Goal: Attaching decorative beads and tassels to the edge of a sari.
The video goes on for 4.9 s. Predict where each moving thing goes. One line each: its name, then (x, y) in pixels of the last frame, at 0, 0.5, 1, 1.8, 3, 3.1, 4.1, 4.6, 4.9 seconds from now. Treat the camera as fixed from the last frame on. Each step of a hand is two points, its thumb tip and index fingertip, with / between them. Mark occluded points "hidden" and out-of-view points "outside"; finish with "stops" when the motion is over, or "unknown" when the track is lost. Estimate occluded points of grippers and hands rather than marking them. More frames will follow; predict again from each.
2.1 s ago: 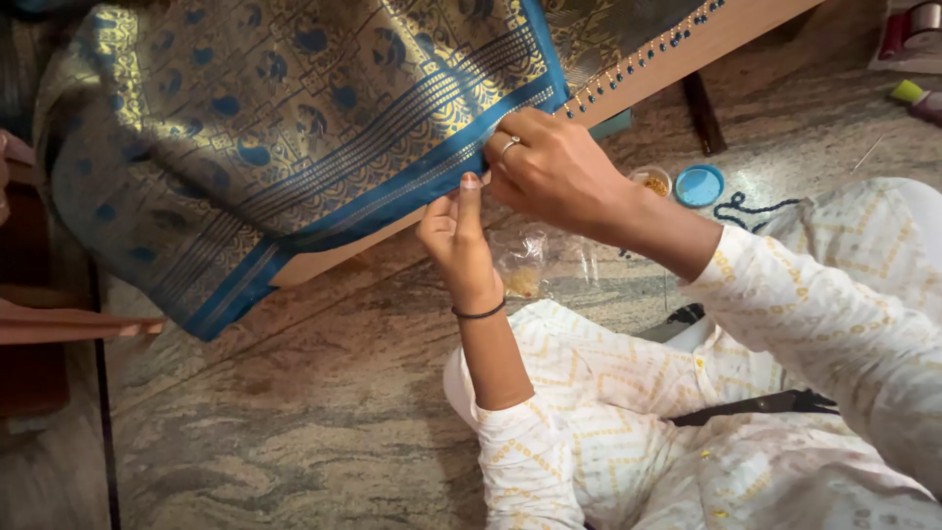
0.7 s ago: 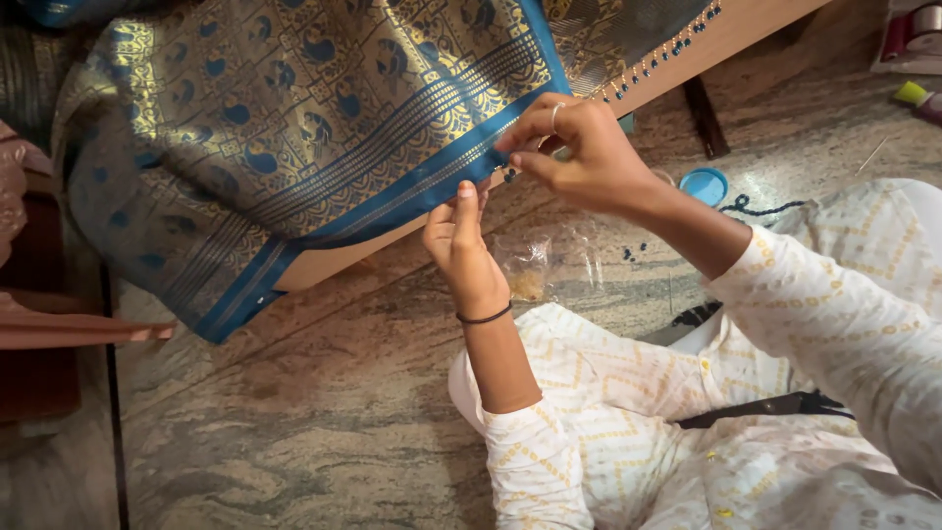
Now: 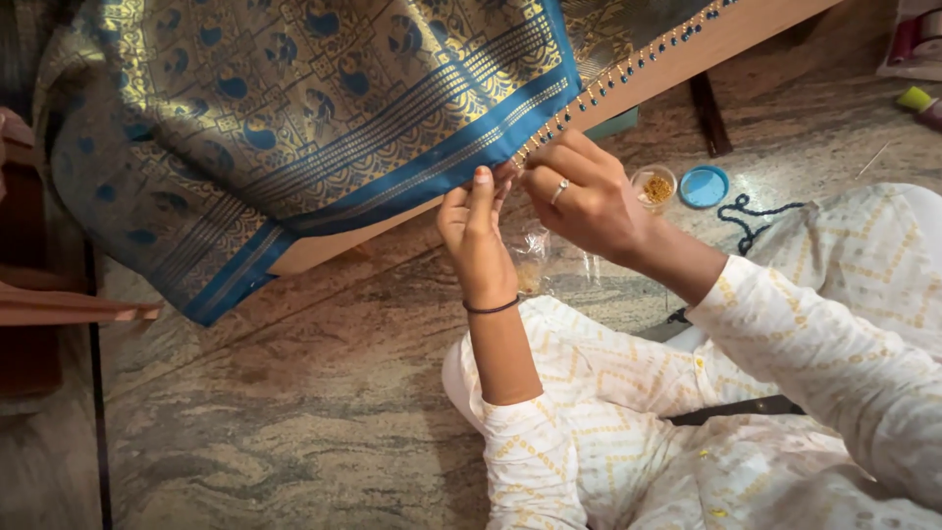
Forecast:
blue and gold sari: (324, 115) (323, 114) (323, 117) (325, 91) (321, 111) (320, 108) (302, 87) stops
sewing needle with thread: hidden hidden hidden hidden hidden hidden (552, 188) (489, 160) (490, 160)
left hand: (480, 173)/(495, 170) (481, 174)/(496, 170) (494, 166)/(502, 163) (485, 157)/(502, 157) (486, 161)/(486, 161) (484, 161)/(485, 161) (461, 156)/(473, 150) stops
right hand: (527, 174)/(535, 182) (518, 164)/(518, 154) (513, 160)/(525, 159) (539, 133)/(528, 127) (642, 291)/(651, 284) (643, 290)/(652, 283) (567, 194)/(559, 189) (496, 184)/(495, 189) (496, 183)/(494, 186)

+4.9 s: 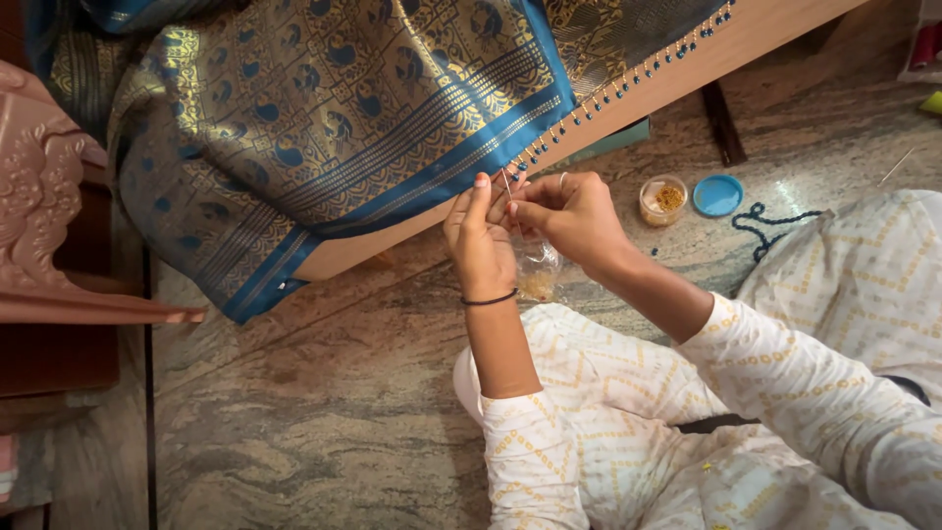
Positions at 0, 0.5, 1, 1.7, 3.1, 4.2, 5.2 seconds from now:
sewing needle with thread: (508, 185) (509, 184) (495, 187) (526, 215) (525, 210) (517, 184) (514, 185)
left hand: (478, 181)/(495, 172) (478, 180)/(496, 173) (479, 182)/(495, 177) (511, 187)/(504, 178) (514, 187)/(509, 176) (490, 174)/(507, 175) (490, 175)/(509, 173)

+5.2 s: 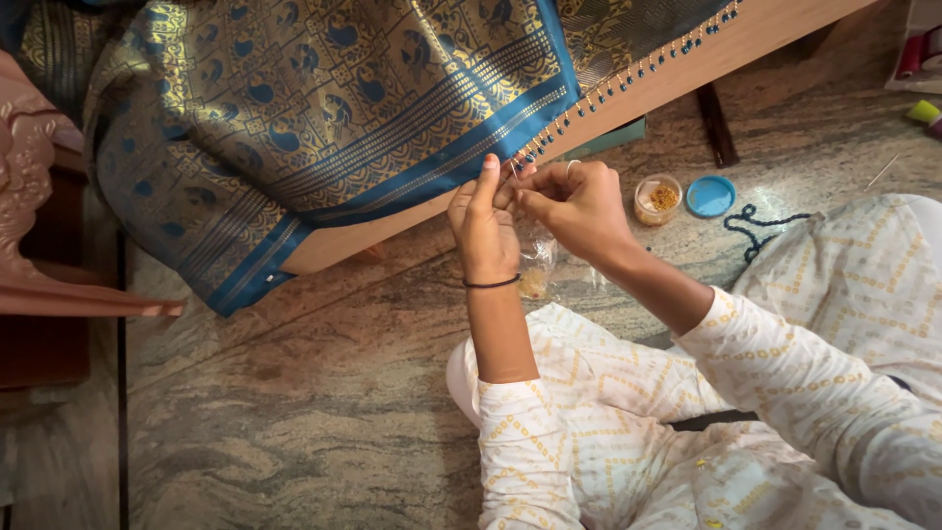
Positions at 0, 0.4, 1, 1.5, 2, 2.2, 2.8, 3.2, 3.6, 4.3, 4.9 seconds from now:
blue and gold sari: (337, 113) (339, 113) (340, 113) (340, 110) (341, 105) (339, 107) (337, 107) (339, 105) (339, 110) (317, 73) (309, 73)
left hand: (489, 160)/(508, 160) (488, 159)/(507, 158) (486, 161)/(504, 159) (485, 161)/(503, 162) (508, 173)/(513, 165) (504, 174)/(510, 168) (503, 173)/(512, 165) (499, 173)/(507, 163) (484, 162)/(501, 159) (494, 164)/(503, 157) (490, 153)/(499, 151)
right hand: (525, 194)/(525, 188) (524, 195)/(522, 189) (524, 190)/(522, 184) (542, 193)/(535, 182) (555, 129)/(536, 122) (552, 130)/(531, 125) (559, 129)/(529, 129) (536, 138)/(519, 138) (532, 152)/(516, 153) (518, 161)/(509, 148) (517, 143)/(514, 131)

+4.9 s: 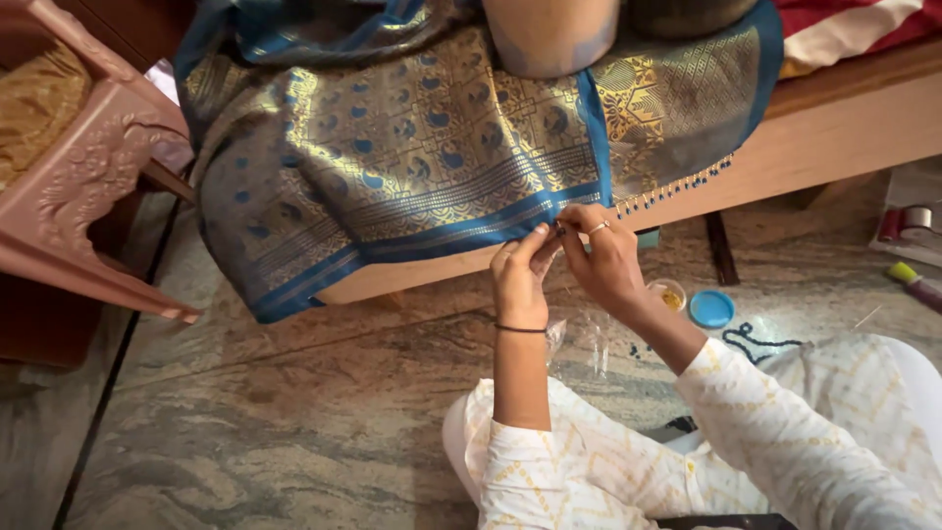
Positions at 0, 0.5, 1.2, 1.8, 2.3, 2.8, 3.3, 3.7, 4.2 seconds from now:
blue and gold sari: (412, 140) (419, 146) (417, 172) stops
left hand: (539, 229)/(547, 230) (538, 231)/(550, 234) (520, 239)/(535, 239) (517, 240)/(529, 239) (518, 242)/(530, 243) (521, 244)/(535, 244) (520, 244)/(534, 245) (518, 247)/(531, 249) (514, 259)/(511, 256)
right hand: (566, 226)/(565, 216) (662, 341)/(656, 341) (571, 234)/(566, 224) (555, 242)/(559, 237) (558, 242)/(559, 238) (557, 240)/(557, 238) (555, 243)/(552, 233) (576, 232)/(573, 229) (562, 249)/(550, 245)

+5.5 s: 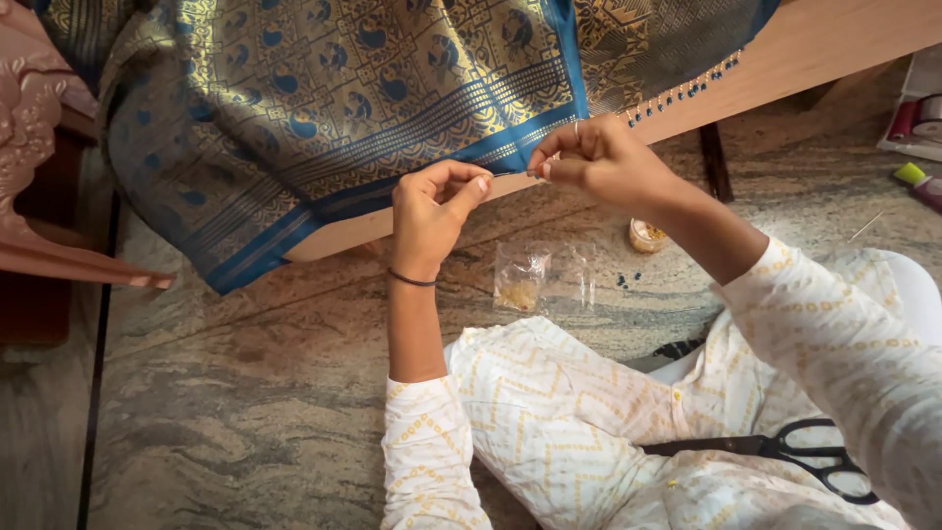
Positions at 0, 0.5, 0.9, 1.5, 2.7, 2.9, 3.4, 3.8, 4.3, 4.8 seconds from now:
sewing needle with thread: (496, 175) (488, 186) (474, 197) (463, 181) (442, 169) (458, 179) (462, 184) (472, 184) (511, 218) (548, 251)
left hand: (485, 181)/(486, 180) (481, 196)/(478, 200) (462, 204)/(460, 209) (486, 191)/(490, 188) (452, 184)/(462, 181) (449, 189)/(464, 175) (449, 192)/(462, 183) (459, 191)/(472, 185) (445, 196)/(459, 189) (515, 189)/(499, 173)
right hand: (542, 171)/(534, 173) (524, 178)/(514, 179) (513, 183)/(508, 185) (512, 185)/(507, 185) (507, 171)/(510, 159) (524, 176)/(520, 174) (538, 185)/(530, 179) (539, 173)/(537, 178) (588, 145)/(578, 141) (568, 250)/(554, 242)

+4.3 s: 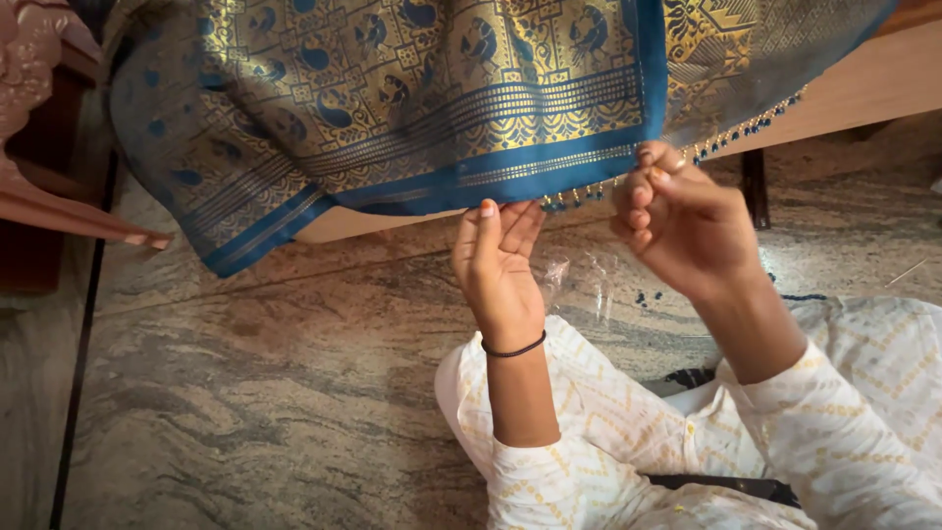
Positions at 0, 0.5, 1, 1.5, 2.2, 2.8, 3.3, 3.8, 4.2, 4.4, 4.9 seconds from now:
blue and gold sari: (395, 94) (398, 94) (400, 91) (397, 88) (403, 84) stops
sewing needle with thread: (555, 240) (592, 280) (670, 185) (568, 69) hidden hidden hidden (566, 221) hidden hidden hidden
left hand: (482, 207)/(499, 200) (561, 205)/(544, 184) (558, 211)/(554, 192) (572, 204)/(560, 189) (564, 224)/(537, 209) (560, 225)/(536, 223) (562, 229)/(539, 226) (562, 188)/(572, 190) (564, 196)/(573, 193) (555, 192)/(570, 192) (568, 238)/(567, 233)
right hand: (663, 171)/(650, 166) (616, 281)/(600, 271) (682, 192)/(680, 175) (579, 62)/(568, 48) (567, 204)/(555, 210) (562, 200)/(561, 207) (568, 208)/(571, 212) (574, 237)/(570, 235) (579, 233)/(578, 227) (576, 232)/(576, 230) (566, 217)/(564, 219)

